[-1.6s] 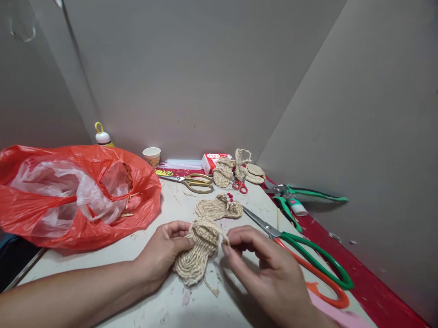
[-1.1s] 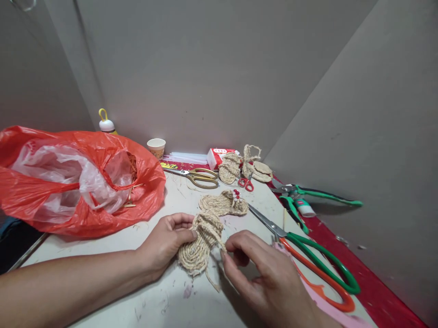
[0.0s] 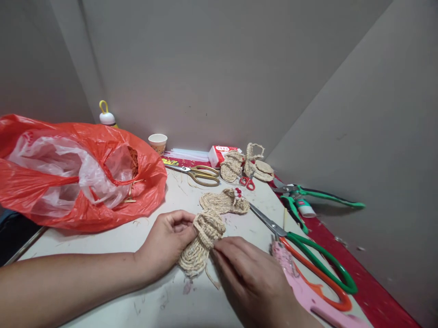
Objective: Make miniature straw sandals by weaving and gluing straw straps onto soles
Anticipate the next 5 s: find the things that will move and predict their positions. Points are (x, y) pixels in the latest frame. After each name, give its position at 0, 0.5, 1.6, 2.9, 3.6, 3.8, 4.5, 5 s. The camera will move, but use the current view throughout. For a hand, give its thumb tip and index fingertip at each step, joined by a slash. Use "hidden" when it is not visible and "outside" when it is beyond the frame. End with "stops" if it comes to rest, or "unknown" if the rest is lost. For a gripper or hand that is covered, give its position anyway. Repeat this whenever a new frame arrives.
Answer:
woven straw sandal: (201, 243) (201, 240) (205, 241) (217, 234) (211, 256) (212, 261) stops
short straw cord: (205, 236) (204, 230) (207, 228) (216, 221) (210, 239) (211, 241) stops
left hand: (207, 228)/(202, 227) (208, 224)/(201, 220) (205, 226)/(197, 221) (199, 211)/(197, 193) (215, 248)/(213, 219) (216, 247)/(211, 225) (218, 248)/(213, 229) (221, 250)/(216, 231)
right hand: (220, 256)/(210, 251) (225, 251)/(215, 243) (222, 237)/(221, 234) (234, 225)/(231, 219) (220, 238)/(216, 230) stops

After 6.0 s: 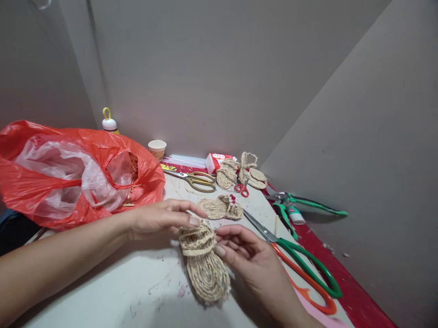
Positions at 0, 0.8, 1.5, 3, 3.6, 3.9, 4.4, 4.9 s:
woven straw sandal: (204, 263) (193, 258) (203, 272) stops
short straw cord: (200, 251) (194, 257) (210, 256) (204, 266) (213, 260) (209, 267) (222, 273) (212, 267)
left hand: (204, 222)/(209, 217) (203, 233)/(199, 234) (208, 258)/(209, 269) (201, 274)/(197, 293) (224, 262)/(213, 269) (213, 274)/(206, 285) (226, 279)/(223, 308) (222, 275)/(206, 294)
right hand: (216, 247)/(219, 236) (215, 253)/(211, 258) (214, 254)/(216, 248) (210, 278)/(202, 285) (219, 255)/(224, 282) (214, 273)/(219, 292) (220, 265)/(236, 298) (214, 270)/(220, 292)

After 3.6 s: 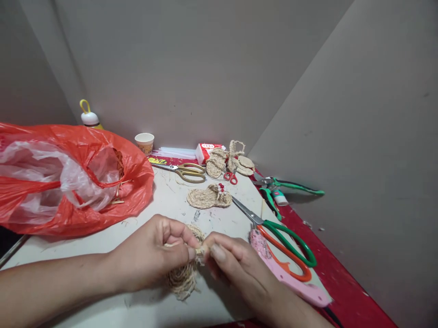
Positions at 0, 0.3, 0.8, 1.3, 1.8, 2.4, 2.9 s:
short straw cord: (199, 251) (197, 257) (207, 262) (198, 257) (190, 249) (202, 243) (198, 236)
left hand: (208, 252)/(199, 259) (200, 263)/(194, 274) (210, 269)/(208, 295) (207, 264)/(193, 283) (190, 258)/(180, 273) (208, 250)/(203, 268) (203, 232)/(194, 250)
right hand: (204, 246)/(211, 270) (202, 261)/(207, 279) (205, 255)/(221, 283) (201, 260)/(207, 279) (194, 259)/(194, 264) (207, 237)/(215, 266) (290, 249)/(281, 242)

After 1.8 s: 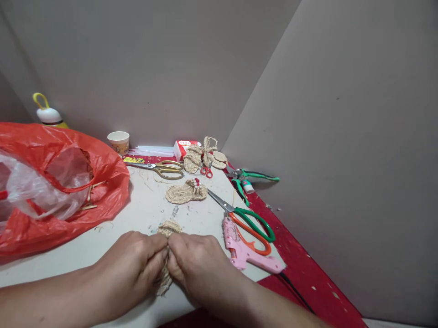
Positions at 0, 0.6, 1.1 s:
short straw cord: (168, 246) (175, 238) (172, 232)
left hand: (168, 254)/(158, 270) (180, 243)/(177, 262) (177, 227)/(169, 246)
right hand: (172, 255)/(173, 259) (180, 231)/(189, 258) (257, 231)/(250, 227)

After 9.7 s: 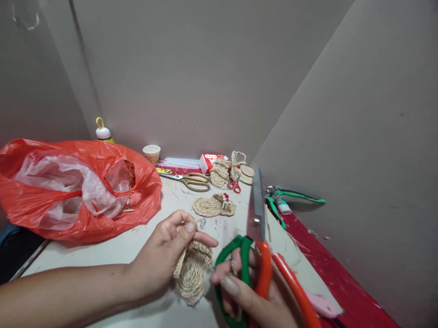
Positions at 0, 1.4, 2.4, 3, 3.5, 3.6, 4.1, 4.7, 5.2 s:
short straw cord: (181, 258) (200, 248) (212, 240) (211, 226) (221, 247) (222, 249) hidden hidden hidden
large green and orange scissors: (259, 252) (251, 248) (248, 244) (263, 237) (267, 232) (263, 232) (240, 231) (243, 227) (244, 228)
left hand: (199, 224)/(192, 235) (191, 220)/(187, 225) (199, 227)/(200, 234) (194, 217)/(201, 218) (182, 205)/(174, 215) (182, 206)/(179, 212) (181, 208)/(180, 201) (183, 215)/(184, 209) (185, 223)/(186, 213)
right hand: (222, 271)/(228, 274) (212, 262)/(216, 268) (223, 246)/(225, 250) (231, 241)/(237, 239) (233, 233)/(242, 233) (232, 235)/(241, 236) (224, 234)/(220, 224) (229, 230)/(227, 218) (223, 234)/(231, 234)

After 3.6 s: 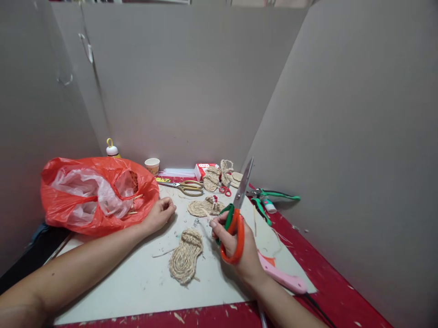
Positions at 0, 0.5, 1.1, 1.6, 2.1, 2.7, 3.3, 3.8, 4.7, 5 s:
woven straw sandal: (186, 256) (186, 256) (186, 256) (186, 256) (186, 256) (186, 256) (182, 246) (178, 235) stops
short straw cord: (205, 232) hidden hidden hidden hidden (199, 233) (203, 234) (199, 229) (198, 227) (198, 231)
large green and orange scissors: (234, 217) (222, 221) (225, 218) (224, 218) (228, 221) (232, 223) (234, 220) (230, 218) (225, 217) (225, 217)
left hand: (178, 206)/(176, 211) (177, 208)/(177, 203) (180, 214)/(180, 209) (181, 220)/(182, 213) (186, 227)/(188, 222) (191, 230)/(196, 229) (186, 236)/(191, 220) (194, 225)/(200, 215) (196, 230)/(196, 235) (198, 236)/(198, 243)
right hand: (211, 220)/(220, 222) (209, 223)/(207, 217) (213, 220)/(213, 212) (208, 223)/(215, 224) (207, 227)/(216, 225) (210, 227)/(217, 226) (211, 223)/(220, 223) (211, 220)/(217, 221) (208, 223)/(215, 222) (207, 224)/(213, 223)

